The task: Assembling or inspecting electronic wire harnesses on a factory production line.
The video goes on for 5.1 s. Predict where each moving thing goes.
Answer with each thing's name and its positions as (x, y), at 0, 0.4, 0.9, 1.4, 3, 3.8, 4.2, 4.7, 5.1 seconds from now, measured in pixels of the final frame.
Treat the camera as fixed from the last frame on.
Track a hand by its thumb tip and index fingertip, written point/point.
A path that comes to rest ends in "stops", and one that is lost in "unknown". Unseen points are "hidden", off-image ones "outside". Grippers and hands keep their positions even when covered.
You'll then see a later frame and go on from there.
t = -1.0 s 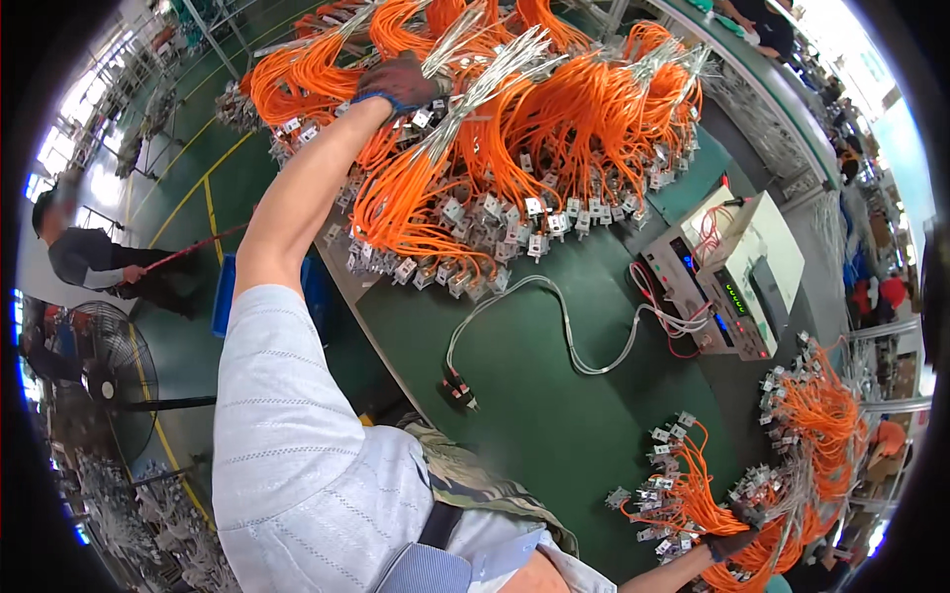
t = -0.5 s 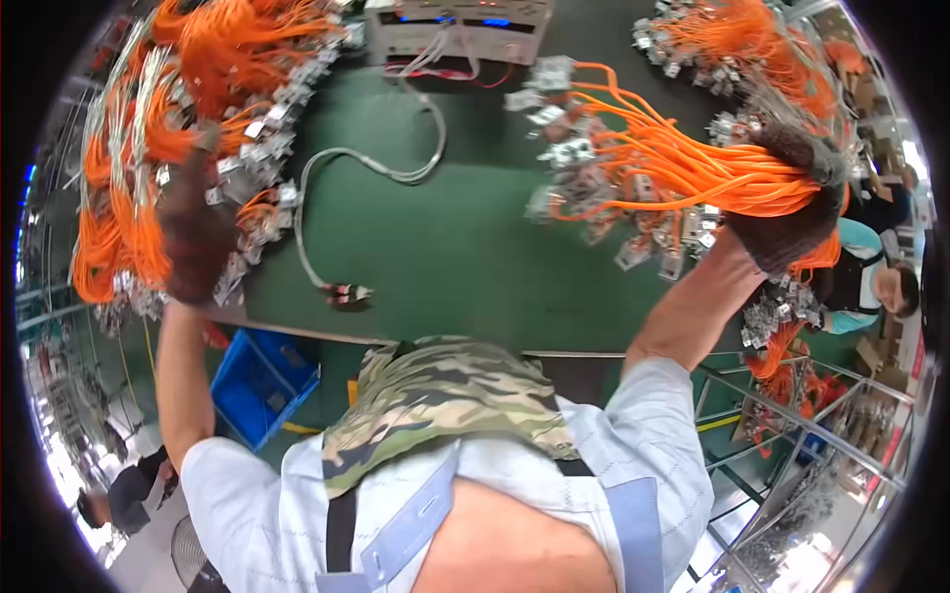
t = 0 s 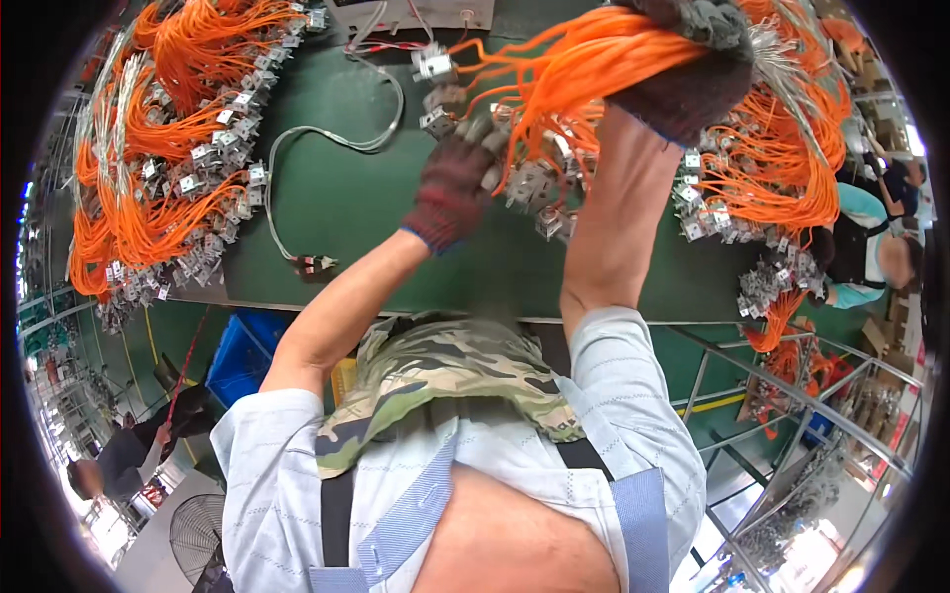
bundle of orange wires with metal connectors: (586, 71) (631, 78) (623, 90) (584, 109) (438, 196) (454, 166) stops
left hand: (492, 168)/(500, 138) (544, 214)/(570, 193) (599, 160)/(614, 137) (492, 260)/(518, 247) (404, 154)/(394, 141) (446, 82)/(438, 67) (432, 227)/(425, 191) (427, 242)/(439, 193) (406, 252)/(424, 207)
right hand: (768, 41)/(751, 25) (788, 95)/(779, 84) (792, 92)/(777, 91) (790, 94)/(781, 84) (462, 268)/(494, 253) (440, 277)/(438, 265) (462, 256)/(506, 235) (452, 260)/(462, 244) (419, 291)/(421, 275)

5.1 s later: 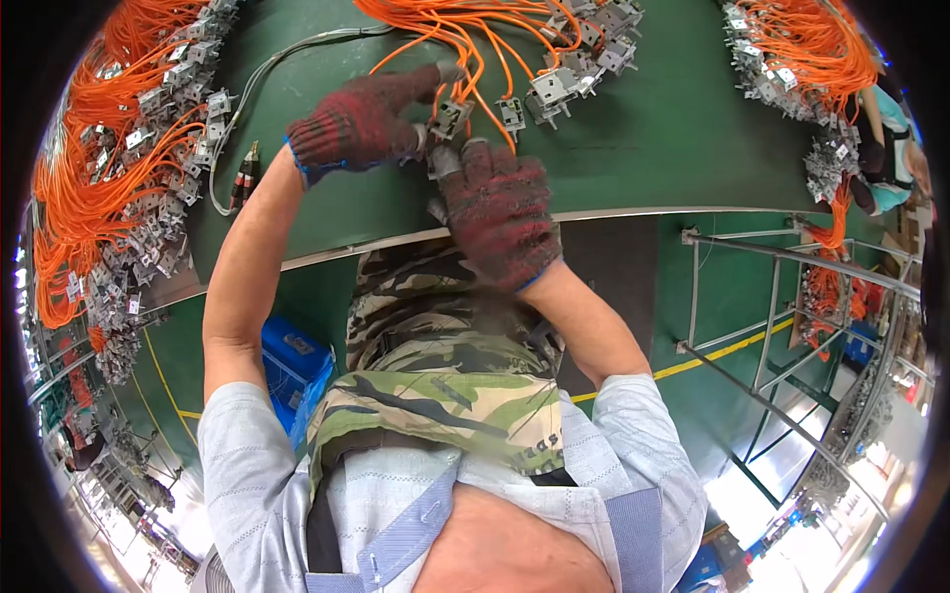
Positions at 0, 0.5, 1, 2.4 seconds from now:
left hand: (427, 146)/(441, 85) (476, 81)/(474, 43) (535, 152)/(542, 97) (472, 179)/(490, 141)
right hand: (457, 197)/(456, 171) (493, 190)/(515, 148) (453, 233)/(446, 202) (533, 162)/(539, 136)

